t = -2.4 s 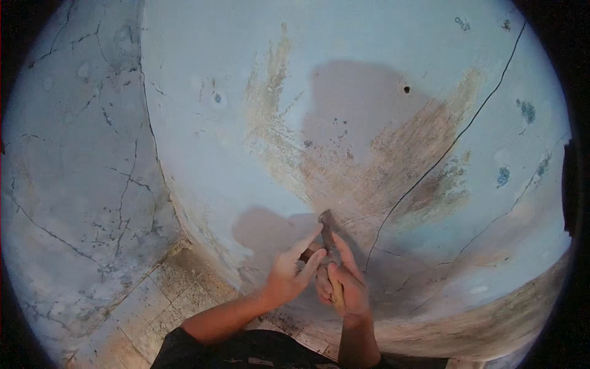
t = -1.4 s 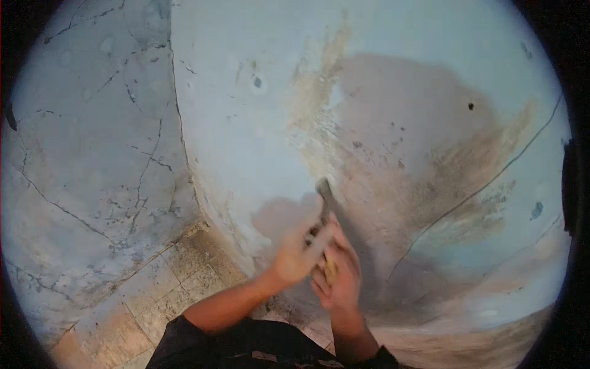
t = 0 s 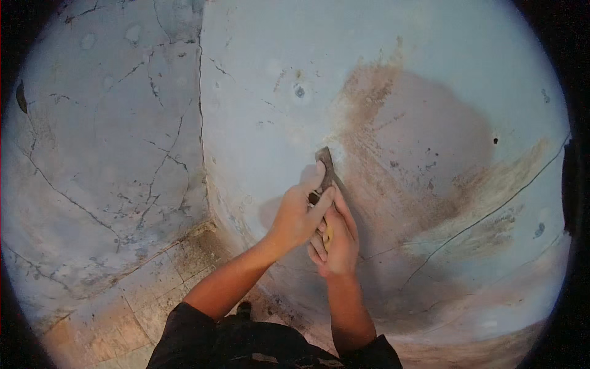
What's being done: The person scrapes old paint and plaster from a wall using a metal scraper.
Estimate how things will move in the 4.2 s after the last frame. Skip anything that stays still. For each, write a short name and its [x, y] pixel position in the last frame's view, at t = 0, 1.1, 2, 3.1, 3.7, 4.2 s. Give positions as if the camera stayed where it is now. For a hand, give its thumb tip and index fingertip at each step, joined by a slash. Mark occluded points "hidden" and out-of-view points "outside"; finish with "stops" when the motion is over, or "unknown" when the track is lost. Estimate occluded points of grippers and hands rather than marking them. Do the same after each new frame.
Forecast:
metal scraper with yellow handle: [327, 182] [313, 189] [307, 182] [320, 176] [307, 134] [322, 157]
left hand: [334, 199]/[334, 189] [309, 208]/[314, 182] [305, 197]/[316, 175] [323, 188]/[327, 165] [315, 153]/[313, 128] [325, 168]/[324, 143]
right hand: [335, 214]/[328, 198] [326, 256]/[323, 238] [461, 290]/[453, 280] [460, 292]/[452, 282] [458, 291]/[450, 285] [432, 244]/[428, 230]

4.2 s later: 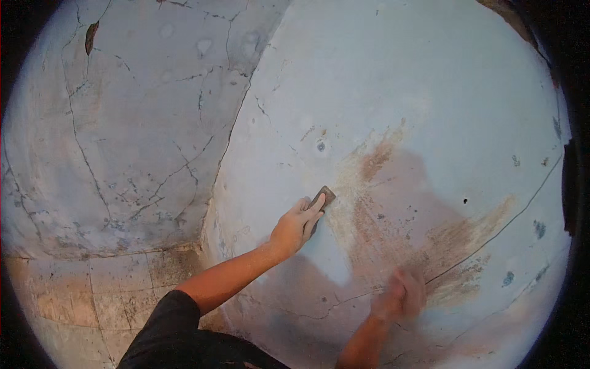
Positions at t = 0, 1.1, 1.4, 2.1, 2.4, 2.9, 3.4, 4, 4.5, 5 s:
metal scraper with yellow handle: [319, 202] [407, 187] [429, 221] hidden hidden hidden hidden hidden [538, 120] [534, 157]
left hand: [319, 212]/[323, 191] [408, 188]/[408, 195] [428, 223]/[428, 231] [215, 260]/[215, 255] [199, 246]/[200, 242] [196, 234]/[198, 231] [183, 246]/[185, 242] [168, 264]/[169, 259] [137, 272]/[138, 267] [117, 279]/[118, 274]
right hand: [400, 282]/[398, 272] [390, 225]/[423, 189] [410, 270]/[440, 236] unknown

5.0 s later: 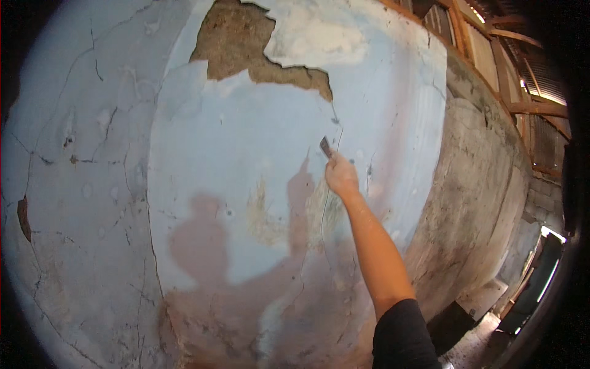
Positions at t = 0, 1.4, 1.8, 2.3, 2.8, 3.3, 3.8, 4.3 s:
metal scraper with yellow handle: [327, 151] [341, 114] [336, 110] [322, 106] [295, 102] [250, 89] [244, 94] [228, 103]
left hand: outside outside outside outside outside outside outside [193, 159]/[189, 143]
right hand: [330, 160]/[331, 148] [343, 124]/[344, 112] [338, 124]/[339, 113] [324, 120]/[325, 107] [295, 115]/[299, 101] [254, 105]/[255, 89] [244, 115]/[246, 99] [235, 126]/[236, 110]

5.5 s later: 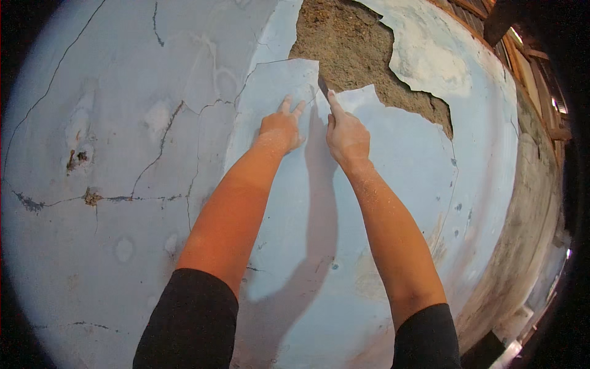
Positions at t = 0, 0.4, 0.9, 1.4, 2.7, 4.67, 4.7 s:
metal scraper with yellow handle: [325, 91] [336, 114] [333, 127] [326, 129] [338, 116] [323, 106] [315, 108]
left hand: [299, 140]/[301, 103] [299, 139]/[300, 108] [295, 163]/[301, 131] [275, 238]/[284, 206] [269, 259]/[276, 228] [335, 114]/[320, 112] [327, 116]/[312, 114]
right hand: [331, 121]/[331, 100] [341, 138]/[343, 117] [334, 145]/[333, 134] [327, 144]/[329, 132] [338, 138]/[340, 122] [309, 126]/[319, 122] [301, 129]/[311, 123]

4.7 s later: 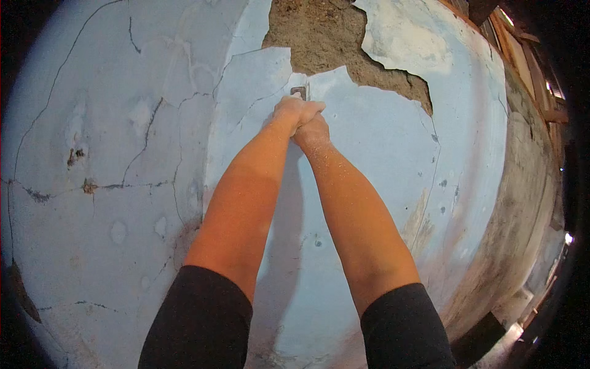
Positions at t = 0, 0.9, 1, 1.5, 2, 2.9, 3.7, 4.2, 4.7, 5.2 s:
metal scraper with yellow handle: [300, 95] [316, 107] [318, 98] [326, 96] [318, 107] [311, 163] [323, 149] [324, 228] [333, 281] [361, 272]
left hand: [311, 102]/[298, 101] [338, 121]/[313, 107] [338, 113]/[314, 102] [348, 116]/[322, 100] [341, 126]/[315, 108] [335, 184]/[309, 156] [343, 177]/[317, 147] [338, 254]/[321, 223] [342, 304]/[332, 271] [376, 292]/[358, 262]
right hand: [286, 115]/[297, 109] [306, 128]/[316, 122] [306, 123]/[315, 119] [315, 121]/[323, 120] [309, 132]/[317, 132] [301, 193]/[311, 185] [309, 186]/[317, 181] [312, 253]/[322, 249] [317, 298]/[328, 287] [348, 293]/[356, 280]

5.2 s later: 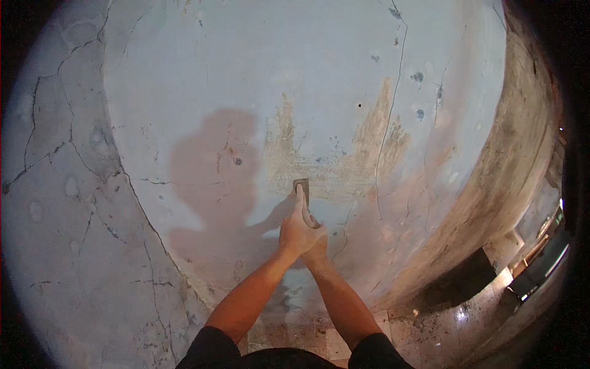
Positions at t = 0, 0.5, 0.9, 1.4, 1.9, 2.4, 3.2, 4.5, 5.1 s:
metal scraper with yellow handle: [302, 195] [301, 176] [306, 121] [314, 131] [330, 134] [322, 139] [303, 184] [269, 301] [274, 323]
left hand: [323, 222]/[296, 182] [322, 208]/[292, 167] [325, 165]/[294, 116] [333, 177]/[303, 125] [344, 177]/[318, 129] [339, 180]/[313, 131] [323, 213]/[294, 169] [261, 286]/[260, 286] [254, 317]/[256, 317]
right hand: [290, 223]/[299, 205] [289, 208]/[299, 194] [289, 173]/[301, 163] [296, 181]/[306, 170] [310, 180]/[321, 172] [306, 186]/[317, 172] [289, 214]/[299, 199] [277, 311]/[272, 306] [284, 332]/[279, 320]

